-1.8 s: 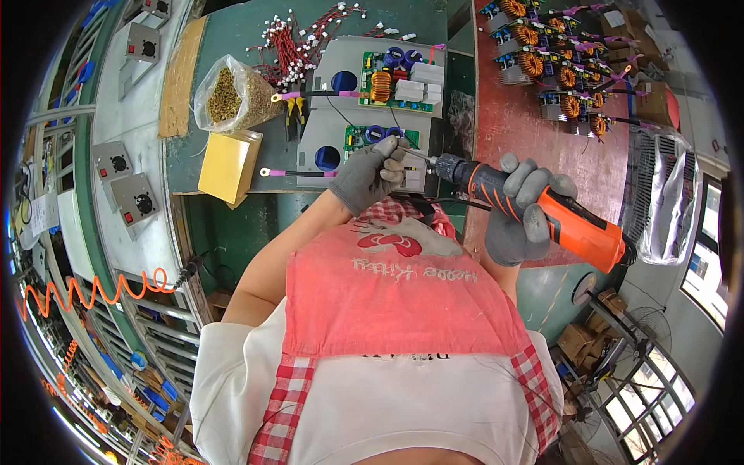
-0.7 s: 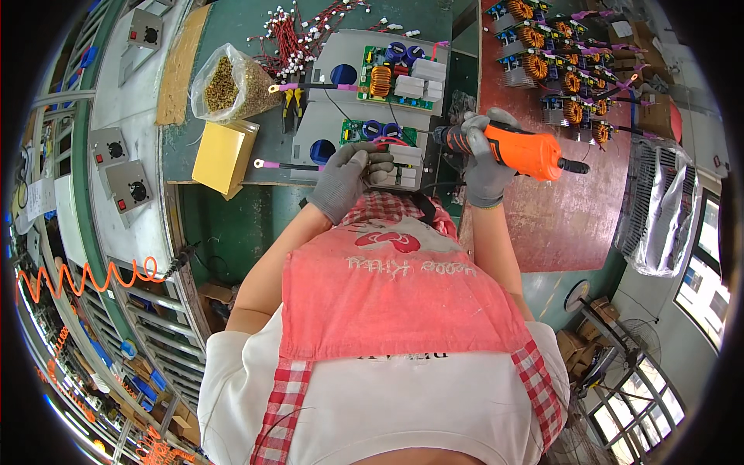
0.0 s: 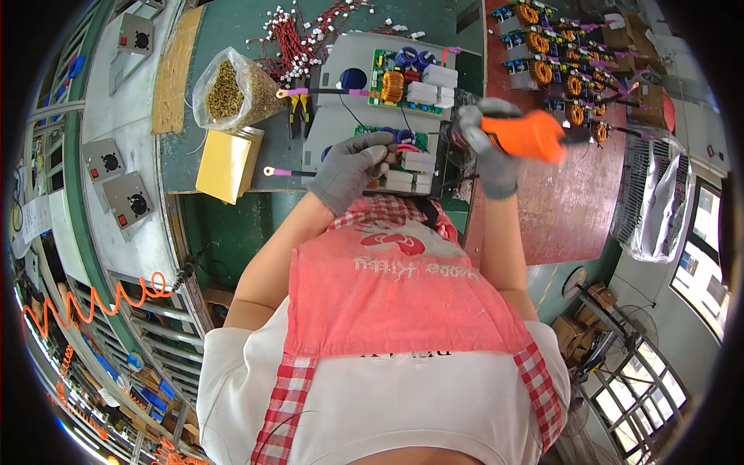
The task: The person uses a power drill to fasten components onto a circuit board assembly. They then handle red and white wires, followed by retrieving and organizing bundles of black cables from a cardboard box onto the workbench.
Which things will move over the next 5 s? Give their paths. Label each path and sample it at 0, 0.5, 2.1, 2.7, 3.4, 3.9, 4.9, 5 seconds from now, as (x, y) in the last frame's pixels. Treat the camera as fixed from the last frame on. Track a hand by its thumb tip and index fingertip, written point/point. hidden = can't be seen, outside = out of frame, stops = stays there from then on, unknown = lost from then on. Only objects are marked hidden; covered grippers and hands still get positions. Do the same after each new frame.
orange electric screwdriver: (517, 135) (534, 140) (433, 18) (528, 104) (545, 231) (547, 232) (535, 147) (534, 146)
left hand: (381, 147)/(390, 137) (373, 88)/(384, 99) (388, 70)/(374, 66) (366, 55)/(371, 52) (407, 100)/(404, 125) (412, 101)/(405, 122) (368, 109)/(377, 115) (361, 108)/(370, 112)
right hand: (470, 126)/(483, 105) (528, 171)/(579, 114) (386, 16)/outside (513, 97)/(547, 69) (524, 228)/(581, 201) (527, 227)/(575, 201) (509, 122)/(531, 114) (508, 120)/(530, 112)

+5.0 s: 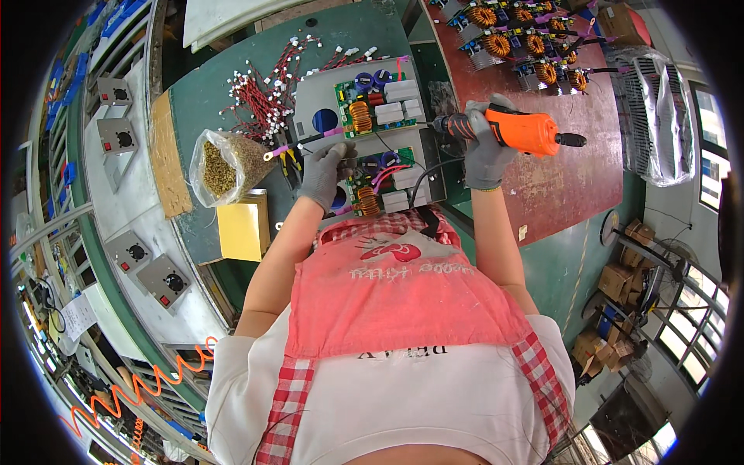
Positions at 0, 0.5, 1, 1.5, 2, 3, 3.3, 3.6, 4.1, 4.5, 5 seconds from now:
orange electric screwdriver: (508, 130) (459, 88) (492, 139) (471, 171) (455, 153) (407, 116) (402, 104) (359, 123) (476, 160) (522, 196) (532, 134)
left hand: (341, 146)/(351, 145) (333, 149)/(338, 139) (337, 144)/(346, 142) (332, 141)/(343, 148) (329, 143)/(335, 149) (325, 158)/(333, 148) (318, 155)/(328, 149) (307, 155)/(315, 144) (326, 145)/(343, 146) (349, 122)/(369, 126) (366, 105)/(386, 108)
right hand: (474, 114)/(493, 97) (419, 108)/(425, 84) (448, 134)/(465, 96) (436, 180)/(451, 128) (426, 165)/(434, 109) (368, 123)/(377, 91) (368, 100)/(384, 76) (324, 140)/(328, 116) (434, 157)/(460, 97) (510, 215)/(561, 156) (517, 118)/(544, 73)

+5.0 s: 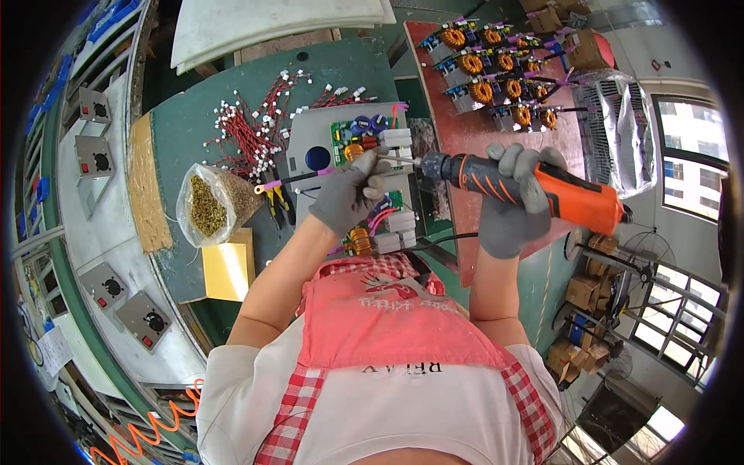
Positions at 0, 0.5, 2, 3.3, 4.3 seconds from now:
orange electric screwdriver: (525, 188) (484, 103) (518, 214) (501, 214) (501, 214)
left hand: (367, 152)/(385, 155) (338, 146)/(329, 151) (182, 238)/(185, 220) (317, 239)/(317, 235) (310, 248)/(314, 249)
right hand: (521, 181)/(545, 144) (461, 95)/(477, 82) (535, 226)/(531, 223) (303, 253)/(314, 247) (284, 172)/(302, 161)

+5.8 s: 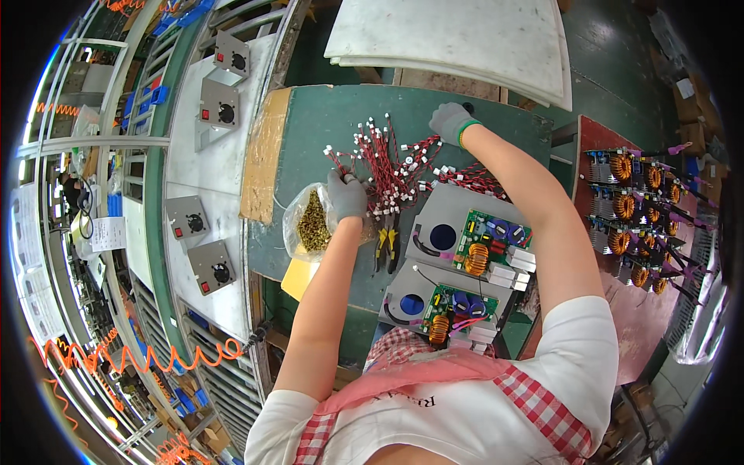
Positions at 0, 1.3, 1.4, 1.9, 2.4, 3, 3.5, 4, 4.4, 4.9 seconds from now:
bunch of red wires with white connectors: (345, 171) (388, 334) (381, 338) (380, 338) (372, 338) (377, 319) (354, 311) (358, 309) (364, 320) (366, 362)
left hand: (351, 173)/(349, 168) (385, 316)/(401, 315) (379, 338)/(394, 339) (374, 328)/(392, 335) (372, 325)/(392, 318) (373, 317)/(387, 321) (356, 309)/(369, 301) (356, 306)/(369, 301) (361, 310)/(372, 312) (372, 335)/(377, 339)
right hand: (446, 128)/(444, 128) (417, 362)/(406, 352) (423, 363)/(415, 337) (411, 324)/(416, 297) (401, 345)/(397, 335) (418, 306)/(419, 290) (485, 228)/(484, 222) (481, 231)/(479, 226) (469, 226)/(465, 217) (375, 378)/(360, 373)

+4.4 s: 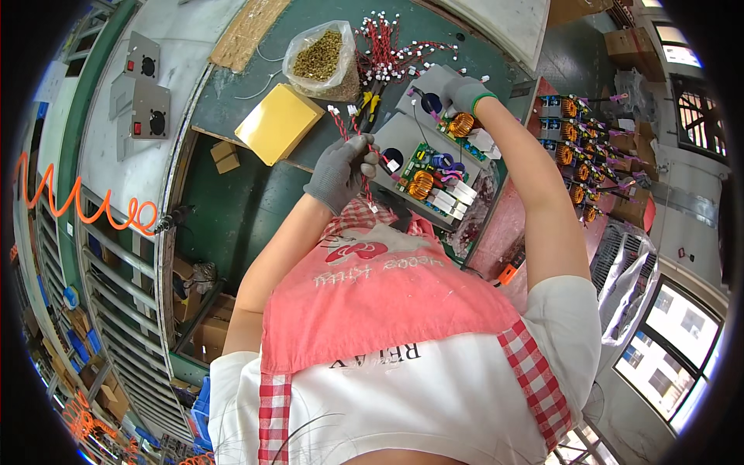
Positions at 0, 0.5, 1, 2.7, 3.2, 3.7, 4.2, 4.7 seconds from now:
bunch of red wires with white connectors: (358, 149) (360, 191) (340, 199) (323, 200) (325, 187) (282, 202) (283, 207) (287, 207)
left hand: (360, 135)/(371, 139) (367, 164)/(374, 168) (355, 195)/(364, 199) (322, 190)/(345, 195) (326, 180)/(346, 180) (277, 183)/(293, 182) (277, 189)/(293, 188) (283, 191)/(302, 192)
right hand: (453, 107)/(449, 101) (380, 203)/(373, 184) (423, 170)/(421, 163) (381, 159)/(384, 151) (377, 165)/(372, 157) (417, 175)/(418, 172) (419, 176)/(420, 170) (405, 166)/(408, 160)

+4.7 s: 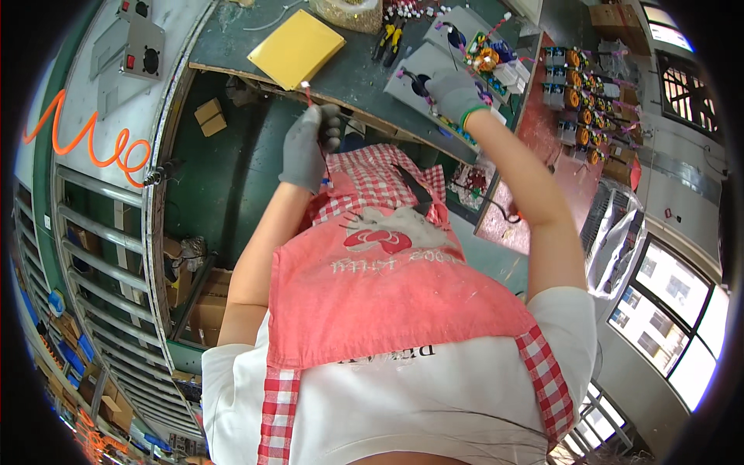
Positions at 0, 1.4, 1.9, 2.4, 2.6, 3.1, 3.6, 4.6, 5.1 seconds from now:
circuit board on gray metal plate: (442, 100) (442, 100) (442, 100) (440, 103) (429, 102) (480, 85) (233, 266) (110, 255) (92, 125)
circuit board on gray metal plate: (478, 52) (478, 52) (478, 52) (478, 52) (478, 52) (448, 55) (470, 28) (80, 54) (80, 55)
bunch of red wires with white connectors: (316, 128) (493, 37) (470, 45) hidden hidden hidden hidden hidden hidden
left hand: (312, 109)/(333, 111) (376, 111)/(376, 108) (399, 138)/(396, 137) (431, 136)/(432, 139) (418, 146)/(423, 144) (435, 115)/(446, 109) (246, 273)/(245, 257) (140, 260)/(139, 245) (117, 152)/(114, 140)
right hand: (435, 93)/(436, 88) (476, 64)/(474, 61) (472, 57)/(471, 56) (448, 45)/(452, 45) (478, 42)/(481, 36) (499, 62)/(494, 64) (513, 24)/(520, 20) unknown

